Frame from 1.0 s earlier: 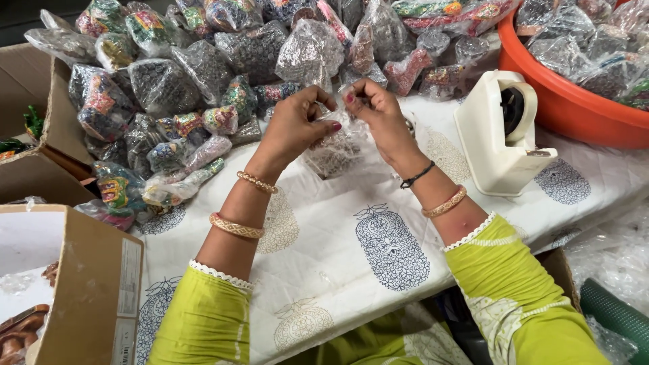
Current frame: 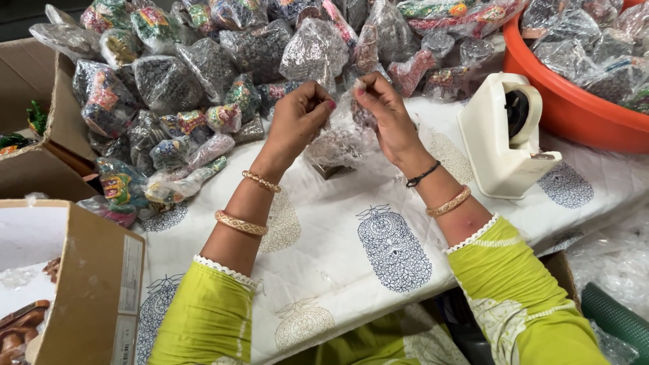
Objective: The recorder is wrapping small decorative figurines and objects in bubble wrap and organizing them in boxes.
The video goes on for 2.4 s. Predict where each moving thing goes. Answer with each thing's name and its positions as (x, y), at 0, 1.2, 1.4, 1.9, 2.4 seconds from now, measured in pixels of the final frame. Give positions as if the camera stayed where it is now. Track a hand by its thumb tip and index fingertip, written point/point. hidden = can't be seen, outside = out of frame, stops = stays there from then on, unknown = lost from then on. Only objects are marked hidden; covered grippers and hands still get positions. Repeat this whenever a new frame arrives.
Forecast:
left hand: (331, 102)/(329, 107) (338, 100)/(331, 100) (335, 107)/(328, 103) (328, 97)/(319, 94) (317, 84)/(305, 81)
right hand: (359, 94)/(359, 90) (351, 108)/(356, 81) (354, 106)/(355, 81) (352, 110)/(349, 92) (354, 112)/(353, 95)

